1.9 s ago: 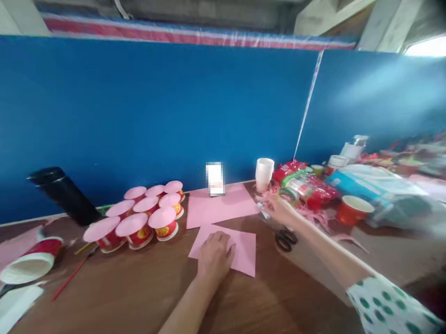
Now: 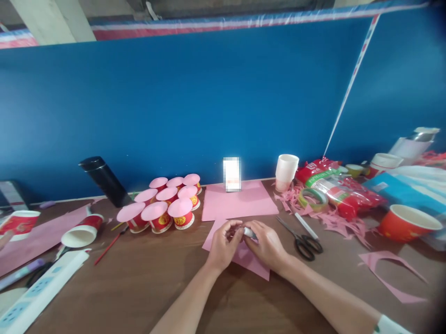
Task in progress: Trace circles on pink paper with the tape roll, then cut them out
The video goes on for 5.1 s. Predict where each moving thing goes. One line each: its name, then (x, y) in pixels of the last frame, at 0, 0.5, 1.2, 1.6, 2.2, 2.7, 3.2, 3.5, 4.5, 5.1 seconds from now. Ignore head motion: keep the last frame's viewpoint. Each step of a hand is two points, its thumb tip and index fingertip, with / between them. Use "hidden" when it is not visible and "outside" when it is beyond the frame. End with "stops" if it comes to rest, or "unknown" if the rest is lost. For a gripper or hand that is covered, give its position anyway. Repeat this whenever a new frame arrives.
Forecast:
white glue stick: (249, 232) (251, 231) (254, 224) stops
left hand: (243, 229)/(243, 223) (242, 228)/(243, 227) (235, 223)/(232, 217) stops
right hand: (245, 233)/(242, 231) (247, 232)/(244, 231) (250, 230)/(249, 223) (250, 230)/(247, 223) (253, 228)/(245, 220) (251, 230)/(248, 225) stops

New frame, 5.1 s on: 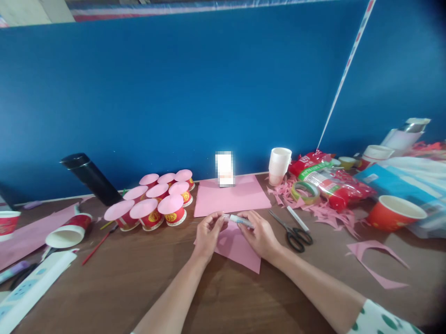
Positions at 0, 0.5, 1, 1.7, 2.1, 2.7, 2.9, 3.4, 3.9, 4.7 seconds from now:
small pink paper sheet: (232, 245) (232, 245) (232, 245) (232, 245) (232, 245) (232, 245) (232, 245) (229, 215) (233, 243) (230, 233)
white glue stick: (240, 220) (244, 214) (241, 217) (240, 223) (243, 224) (276, 192) (282, 195) stops
left hand: (223, 218)/(224, 213) (224, 218)/(223, 213) (222, 217)/(222, 212) (227, 219)/(226, 214) (231, 222)/(231, 219) (218, 218)/(218, 212) (207, 214)/(206, 208) (199, 211)/(200, 205) (209, 213)/(208, 212) (210, 219)/(211, 214)
right hand: (242, 224)/(238, 219) (244, 218)/(244, 213) (241, 221)/(240, 215) (239, 226)/(235, 220) (238, 227)/(234, 220) (275, 193)/(271, 187) (256, 218)/(255, 210) (258, 218)/(253, 216) (273, 248)/(268, 237) (299, 237)/(290, 231)

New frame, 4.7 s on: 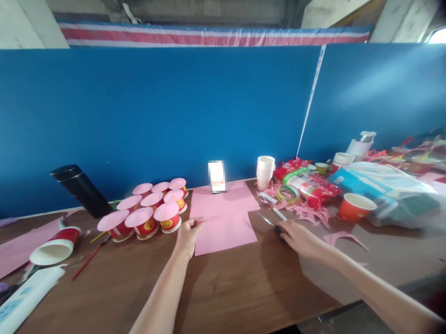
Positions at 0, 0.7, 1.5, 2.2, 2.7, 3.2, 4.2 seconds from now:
small pink paper sheet: (224, 233) (240, 230) (240, 235) (239, 238) (238, 238) (245, 252) (246, 252)
yellow-green tape roll: (288, 195) (288, 195) (288, 195) (288, 189) (280, 190) (244, 217) (236, 223)
left hand: (206, 223)/(206, 218) (212, 245)/(223, 245) (230, 253)/(231, 242) (220, 245)/(231, 242) (235, 253)/(237, 244) (241, 261)/(242, 260) (249, 261)/(246, 259)
right hand: (284, 232)/(276, 228) (289, 233)/(283, 229) (291, 199)/(284, 194) (295, 194)/(291, 188) (286, 196)/(285, 193) (256, 225)/(247, 222) (243, 241)/(240, 207)

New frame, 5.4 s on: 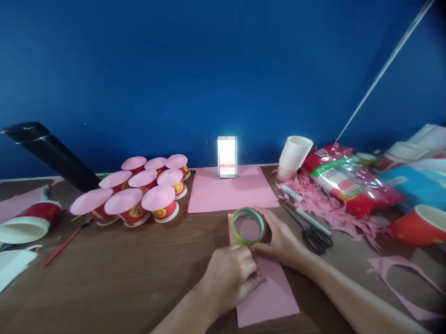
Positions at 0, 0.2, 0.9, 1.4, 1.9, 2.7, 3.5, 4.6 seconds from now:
small pink paper sheet: (259, 266) (259, 266) (261, 265) (233, 270) (212, 246) (220, 262) (259, 267) (259, 274)
yellow-green tape roll: (248, 226) (249, 226) (251, 229) (240, 233) (224, 231) (231, 234) (249, 233) (247, 228)
left hand: (265, 281)/(254, 276) (266, 285)/(253, 277) (272, 291)/(269, 263) (225, 291)/(235, 271) (198, 267)/(207, 254) (214, 289)/(220, 270) (282, 313)/(267, 272) (239, 287)/(237, 272)
right hand: (254, 245)/(253, 209) (254, 244)/(253, 208) (273, 210)/(270, 201) (278, 210)/(274, 201) (277, 211)/(274, 201) (277, 211)/(272, 203) (278, 210)/(274, 202) (250, 252)/(252, 214)

